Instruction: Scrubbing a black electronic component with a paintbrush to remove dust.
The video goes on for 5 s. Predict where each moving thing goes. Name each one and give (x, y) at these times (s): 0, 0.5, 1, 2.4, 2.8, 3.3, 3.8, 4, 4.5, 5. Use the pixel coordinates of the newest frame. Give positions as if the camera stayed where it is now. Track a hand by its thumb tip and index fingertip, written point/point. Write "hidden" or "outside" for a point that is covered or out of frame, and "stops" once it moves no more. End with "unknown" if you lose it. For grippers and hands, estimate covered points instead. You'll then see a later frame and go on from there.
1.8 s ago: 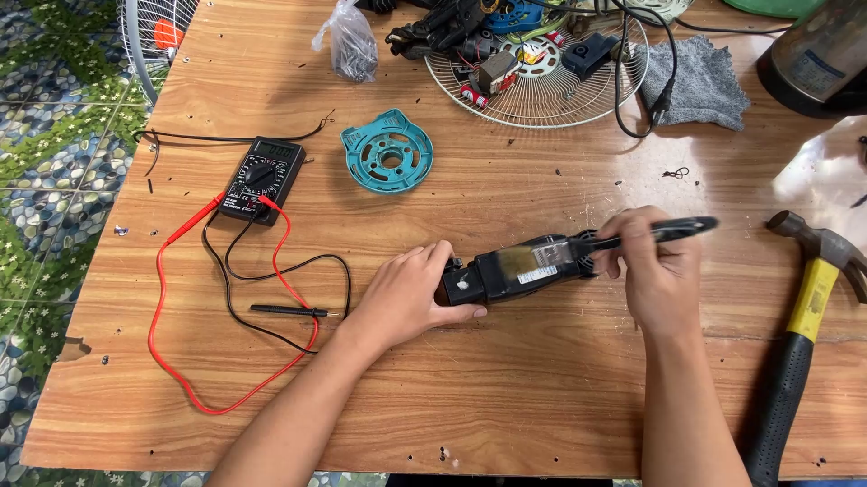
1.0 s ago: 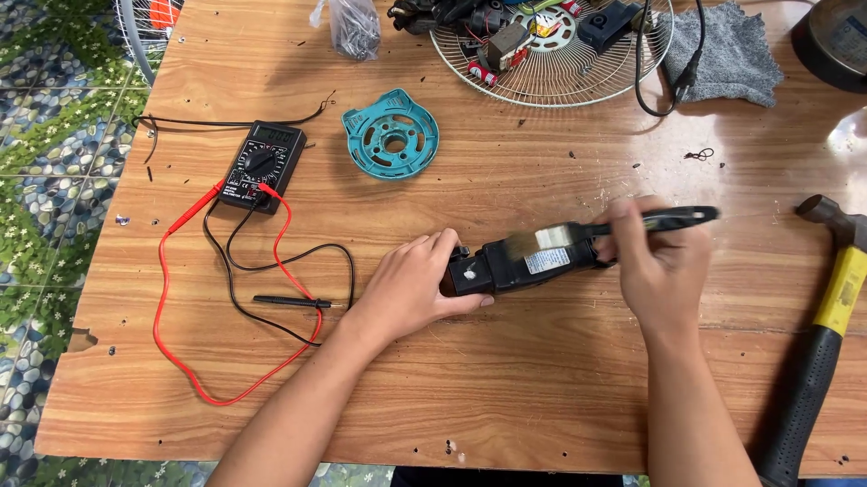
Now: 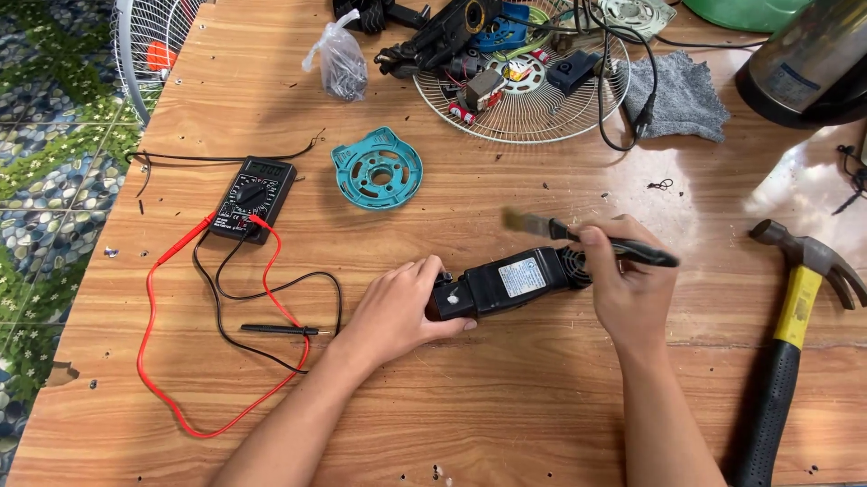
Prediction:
black-handled paintbrush: (588, 239) (580, 252) (543, 266) (585, 238) (588, 250) (575, 248) (578, 277) (601, 269) (607, 254) (635, 233)
right hand: (587, 224)/(575, 228) (595, 237)/(575, 245) (538, 257)/(534, 262) (586, 227)/(577, 231) (589, 234)/(578, 240) (577, 234)/(565, 241) (589, 259)/(573, 277) (613, 242)/(600, 264) (615, 223)/(591, 252) (651, 209)/(626, 229)

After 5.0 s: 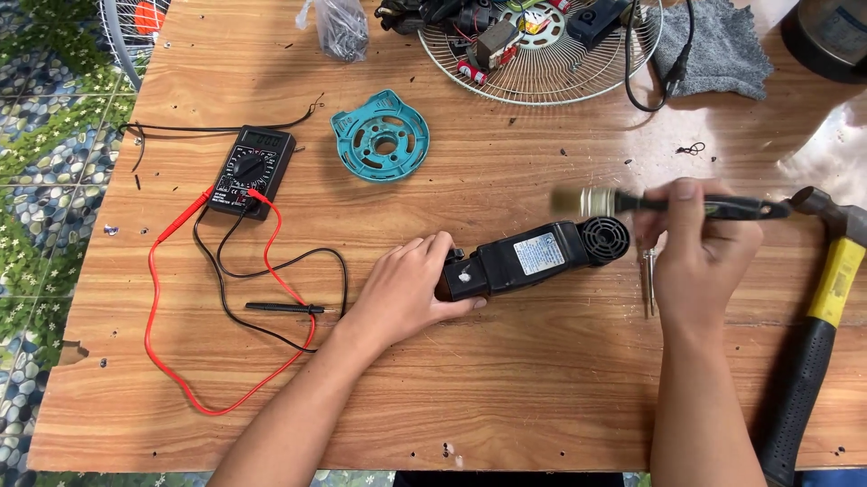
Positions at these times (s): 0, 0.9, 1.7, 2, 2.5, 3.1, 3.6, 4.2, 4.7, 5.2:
black-handled paintbrush: (665, 206) (656, 237) (673, 223) (693, 202) (686, 230) (689, 213) (679, 204) (660, 221) (659, 218) (651, 221)
right hand: (685, 178)/(654, 201) (672, 200)/(630, 233) (691, 179)/(649, 222) (723, 176)/(684, 197) (703, 184)/(663, 229) (724, 176)/(679, 213) (696, 184)/(674, 199) (678, 187)/(643, 218) (671, 183)/(639, 217) (668, 186)/(634, 217)

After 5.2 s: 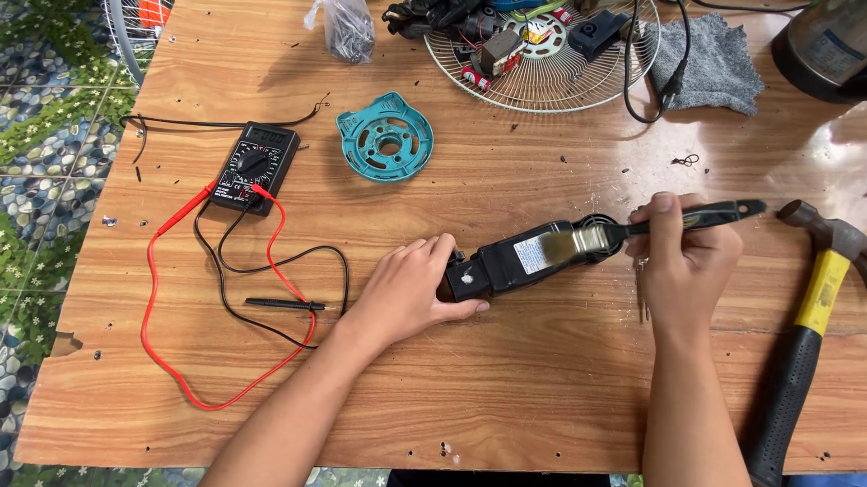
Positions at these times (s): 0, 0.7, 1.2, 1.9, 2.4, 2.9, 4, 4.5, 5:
black-handled paintbrush: (650, 226) (656, 227) (666, 214) (600, 234) (650, 216) (667, 213) (691, 220) (684, 222) (675, 216)
left hand: (485, 309)/(445, 267) (475, 311)/(451, 258) (484, 306)/(453, 266) (475, 306)/(456, 254) (484, 304)/(454, 265) (484, 304)/(454, 265) (483, 304)/(453, 264) (474, 304)/(459, 254) (473, 304)/(459, 255)
right hand: (667, 192)/(633, 222) (679, 192)/(642, 222) (678, 190)/(658, 210) (605, 209)/(591, 230) (666, 188)/(636, 214) (682, 185)/(650, 207) (719, 195)/(680, 214) (710, 192)/(666, 216) (704, 188)/(663, 210)

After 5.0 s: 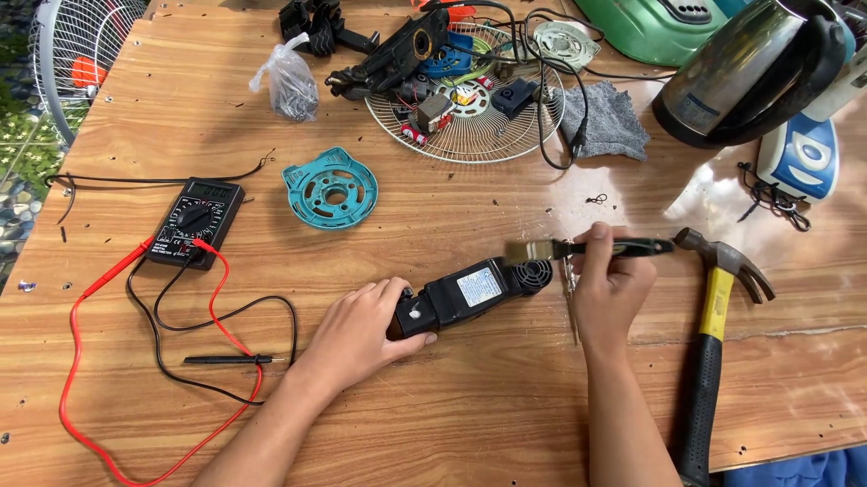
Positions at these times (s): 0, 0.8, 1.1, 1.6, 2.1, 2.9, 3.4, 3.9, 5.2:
black-handled paintbrush: (587, 249) (570, 259) (576, 259) (558, 262) (570, 255) (561, 260) (576, 257) (580, 250) (527, 263)
right hand: (604, 225)/(577, 245) (588, 226)/(560, 256) (597, 228)/(566, 255) (577, 228)/(552, 257) (583, 226)/(561, 253) (577, 230)/(555, 257) (593, 226)/(564, 252) (623, 228)/(586, 243) (550, 249)/(530, 258)

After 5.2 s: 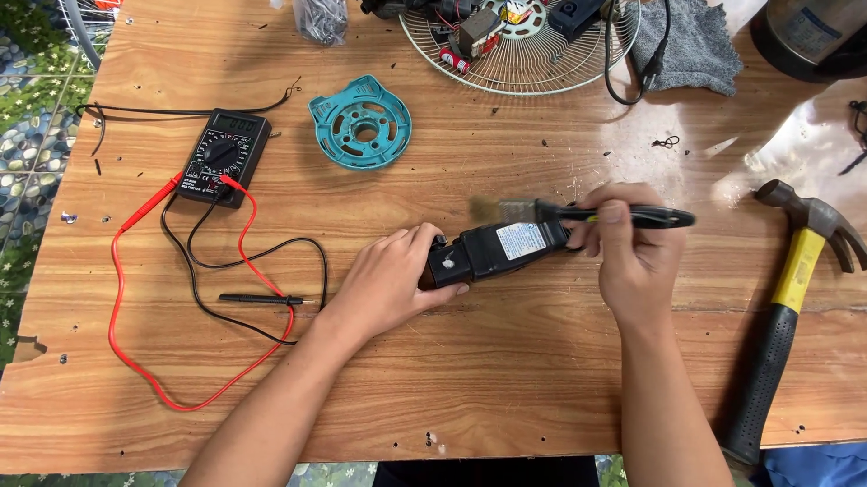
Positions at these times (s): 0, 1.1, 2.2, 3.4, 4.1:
black-handled paintbrush: (580, 214) (530, 239) (535, 237) (604, 207) (613, 202)
right hand: (610, 198)/(583, 209) (539, 220)/(534, 232) (549, 216)/(534, 232) (632, 192)/(612, 201) (639, 188)/(622, 198)

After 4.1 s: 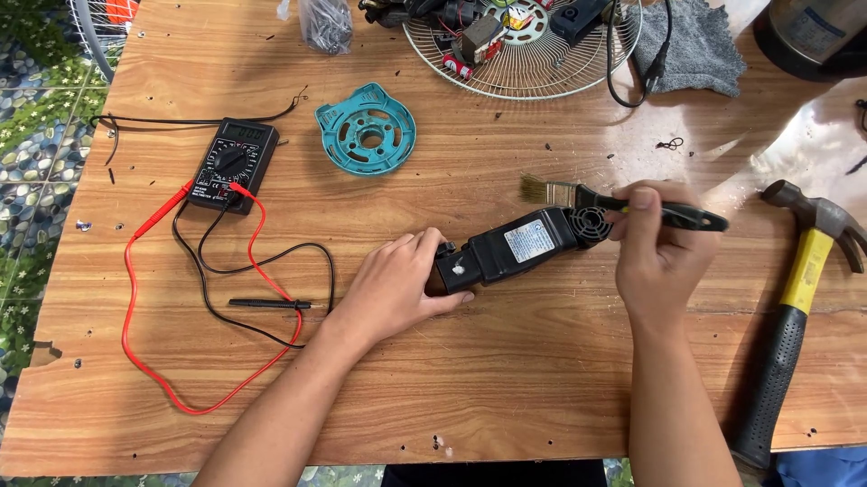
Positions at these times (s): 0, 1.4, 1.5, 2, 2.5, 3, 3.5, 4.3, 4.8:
black-handled paintbrush: (619, 204) (589, 224) (631, 214) (567, 237) (569, 222) (611, 214) (640, 224) (600, 227) (622, 239)
left hand: (469, 300)/(435, 261) (470, 301)/(435, 262) (469, 298)/(432, 261) (464, 305)/(440, 253) (452, 301)/(431, 246) (457, 298)/(454, 228) (460, 298)/(459, 236) (470, 296)/(456, 249) (469, 298)/(452, 245)
right hand: (645, 190)/(628, 200) (613, 191)/(584, 218) (666, 180)/(623, 213) (585, 207)/(561, 232) (594, 193)/(565, 213) (650, 190)/(609, 210) (679, 183)/(630, 218) (624, 190)/(598, 227) (635, 187)/(608, 243)

